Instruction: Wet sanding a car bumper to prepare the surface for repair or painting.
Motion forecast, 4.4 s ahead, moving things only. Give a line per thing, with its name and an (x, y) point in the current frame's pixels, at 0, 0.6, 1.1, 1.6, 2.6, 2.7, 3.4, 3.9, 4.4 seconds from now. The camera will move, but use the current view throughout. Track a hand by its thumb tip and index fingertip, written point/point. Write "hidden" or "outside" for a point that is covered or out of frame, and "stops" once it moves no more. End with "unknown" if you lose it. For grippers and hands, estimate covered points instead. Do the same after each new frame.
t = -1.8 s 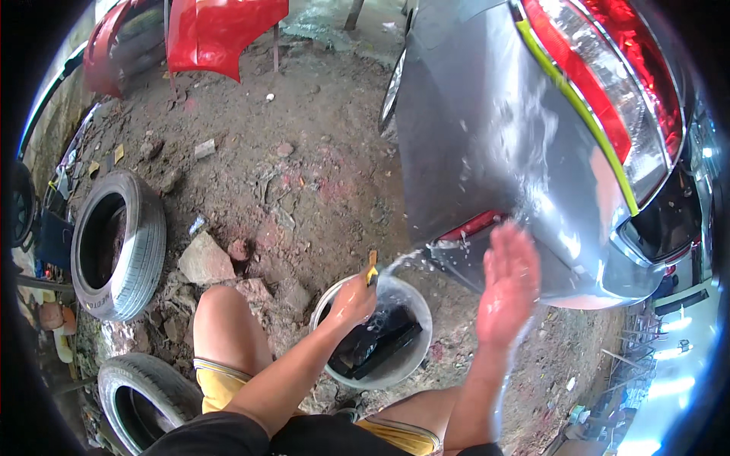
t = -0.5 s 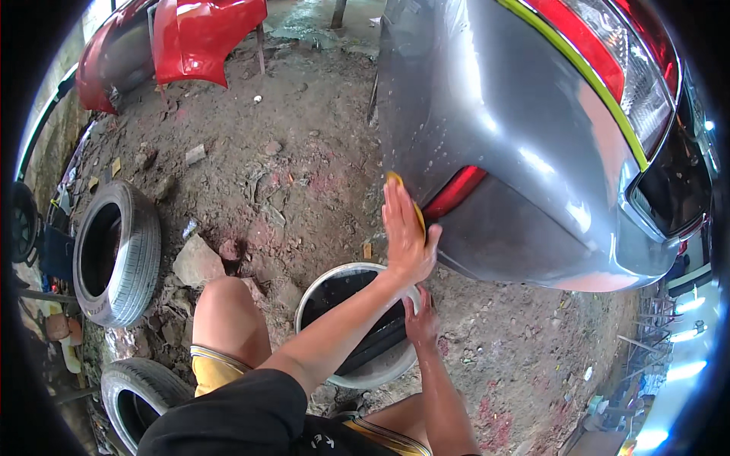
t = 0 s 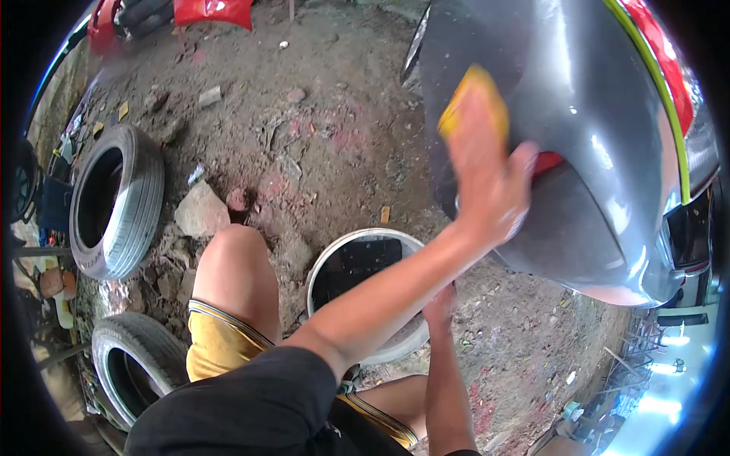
yellow and dark gray sandpaper sheet: (473, 105) (427, 167) hidden hidden (427, 117) (405, 109) (423, 113) (480, 87) (420, 183)
left hand: (535, 147)/(480, 90) (438, 158)/(425, 152) (420, 136)/(451, 145) (425, 102)/(425, 112) (439, 147)/(429, 137) (426, 135)/(421, 132) (415, 126)/(414, 117) (516, 162)/(494, 92) (481, 225)/(468, 175)
right hand: (426, 281)/(440, 264) (425, 271)/(439, 260) (430, 267)/(444, 257) (425, 267)/(439, 259) (432, 266)/(444, 258) (425, 266)/(437, 257) stops

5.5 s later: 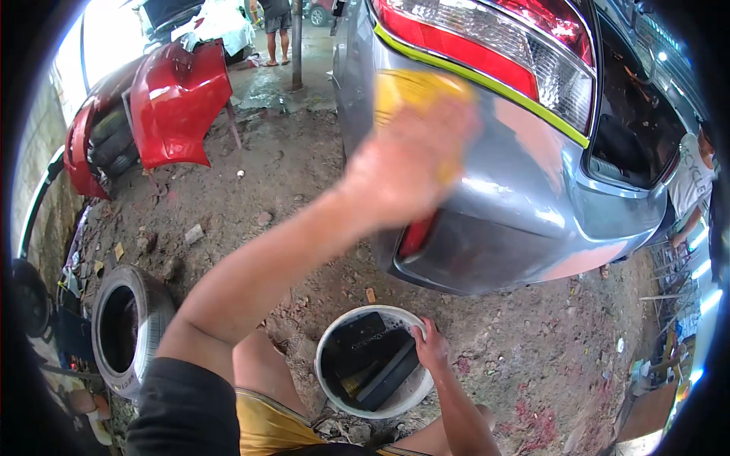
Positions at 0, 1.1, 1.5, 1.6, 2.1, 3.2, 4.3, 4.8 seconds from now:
yellow and dark gray sandpaper sheet: (420, 108) (447, 166) (415, 170) (384, 181) (351, 225) hidden (397, 349) (425, 348)
left hand: (457, 160)/(462, 111) (467, 242)/(501, 197) (404, 224)/(450, 212) (372, 230)/(414, 210) (358, 262)/(387, 247) (382, 317)/(368, 321) unknown
right hand: (412, 326)/(420, 317) (405, 325)/(418, 316) (414, 324)/(425, 314) (413, 322)/(424, 312) (409, 322)/(422, 312) (389, 331)/(385, 338) (394, 334)/(384, 333) (439, 343)/(437, 340)

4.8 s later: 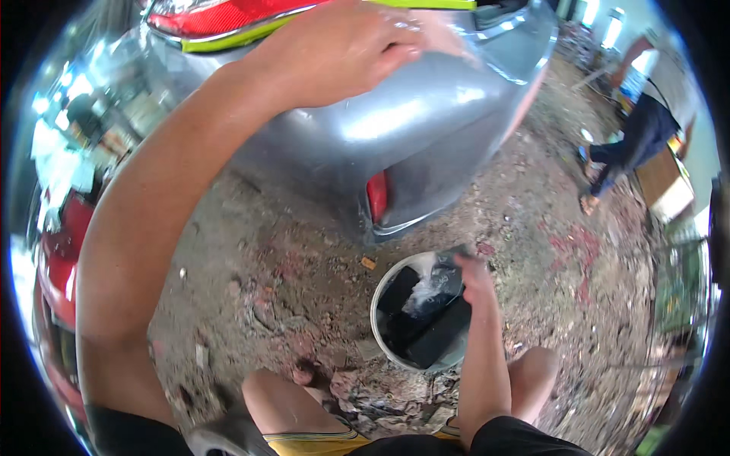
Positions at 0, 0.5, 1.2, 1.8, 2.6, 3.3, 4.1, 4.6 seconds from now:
yellow and dark gray sandpaper sheet: (453, 264) (510, 76) (495, 109) (412, 162) (484, 122) (449, 174) (386, 228) (440, 196)
left hand: (409, 53)/(416, 37) (328, 43)/(337, 29) (318, 29)/(331, 15) (282, 16)/(293, 7) (275, 16)/(287, 11) (257, 12)/(271, 2) (253, 11)/(264, 1) (248, 3)/outside
right hand: (460, 252)/(456, 250) (460, 76)/(466, 64) (471, 113)/(495, 115) (377, 200)/(382, 161) (461, 136)/(491, 117) (423, 186)/(458, 177) (386, 223)/(418, 217) (433, 202)/(449, 196)

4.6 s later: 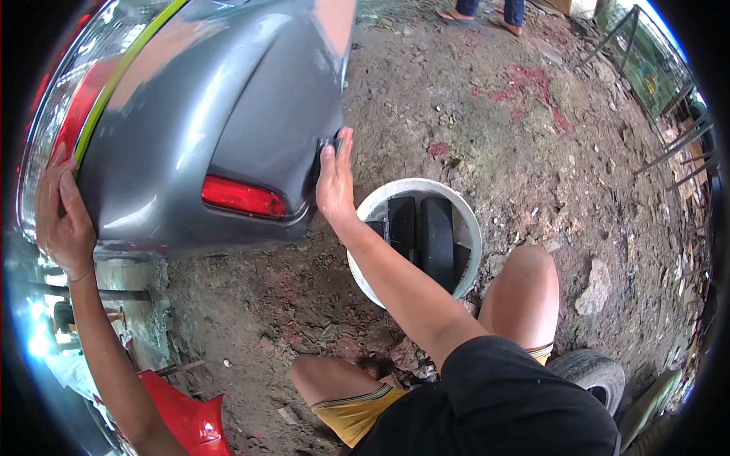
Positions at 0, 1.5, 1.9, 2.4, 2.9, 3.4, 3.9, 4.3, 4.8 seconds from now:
yellow and dark gray sandpaper sheet: (332, 146) hidden (378, 231) (337, 137) (316, 206) (335, 181) (358, 205) (339, 270) (324, 190)
left hand: (60, 174)/(66, 158) (58, 178)/(65, 163) (59, 178)/(64, 165) (67, 168)/(70, 155) (66, 163)/(70, 151) (66, 162)/(71, 148) (68, 159)/(71, 145) (69, 160)/(70, 146) (72, 158)/(74, 151)
right hand: (326, 156)/(344, 138) (348, 114)/(323, 124) (383, 206)/(387, 213) (346, 150)/(354, 136) (312, 230)/(302, 211) (332, 185)/(340, 175) (348, 222)/(341, 223) (335, 268)/(332, 261) (318, 181)/(334, 172)

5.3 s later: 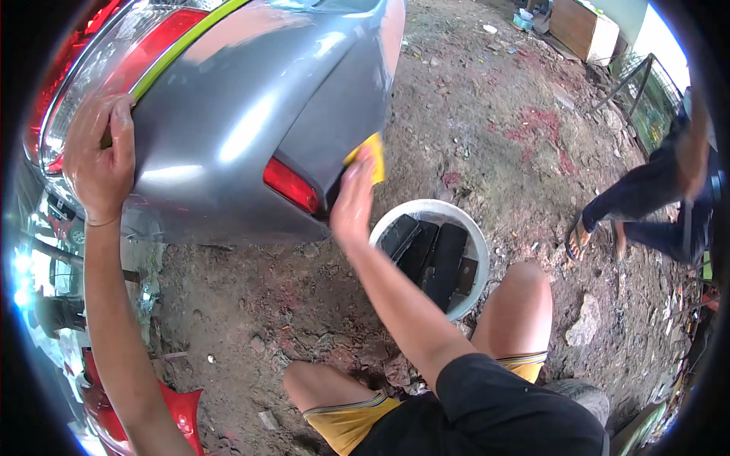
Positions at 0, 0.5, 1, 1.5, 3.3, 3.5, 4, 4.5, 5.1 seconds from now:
yellow and dark gray sandpaper sheet: (367, 158) (358, 132) (362, 68) (365, 26) (261, 148) (346, 80) (351, 172) (354, 195) (364, 198)
left hand: (117, 105)/(124, 98) (118, 112)/(126, 106) (125, 112)/(132, 107) (135, 101)/(137, 100) (128, 101)/(132, 95) (127, 96)/(134, 90) (123, 99)/(128, 91) (112, 111)/(119, 97) (122, 97)/(128, 87)
right hand: (355, 167)/(366, 148) (326, 158)/(343, 123) (339, 89)/(352, 58) (336, 45)/(328, 30) (321, 72)/(335, 48) (318, 105)/(313, 98) (332, 215)/(341, 181) (347, 197)/(355, 178) (353, 191)/(361, 190)

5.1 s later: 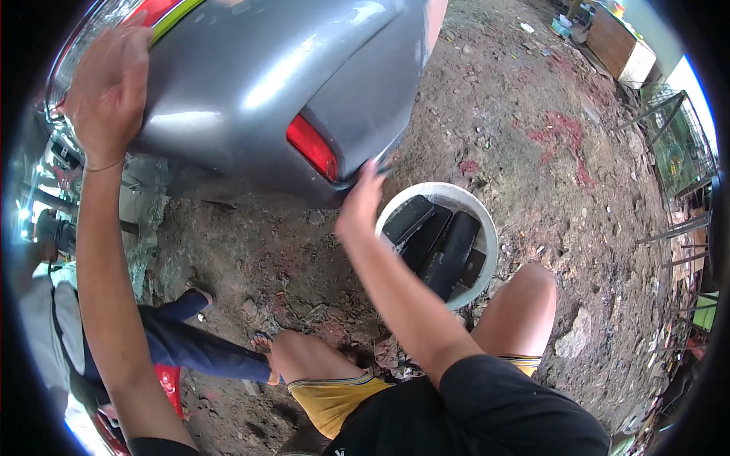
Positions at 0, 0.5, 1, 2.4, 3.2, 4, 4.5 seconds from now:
yellow and dark gray sandpaper sheet: (381, 170) (372, 175) (362, 181) (403, 218) (305, 234) (370, 226) (404, 223)
left hand: (136, 35)/(143, 26) (147, 22)/(146, 24) (160, 14)/(148, 30) (408, 214)/(410, 217) (291, 221)/(293, 231) (283, 222)/(294, 196) (406, 223)/(394, 210)
right hand: (370, 161)/(378, 162) (378, 171)/(370, 167) (342, 193)/(364, 181) (405, 217)/(408, 216) (412, 219)/(404, 185) (424, 204)/(419, 176) (428, 203)/(424, 174)

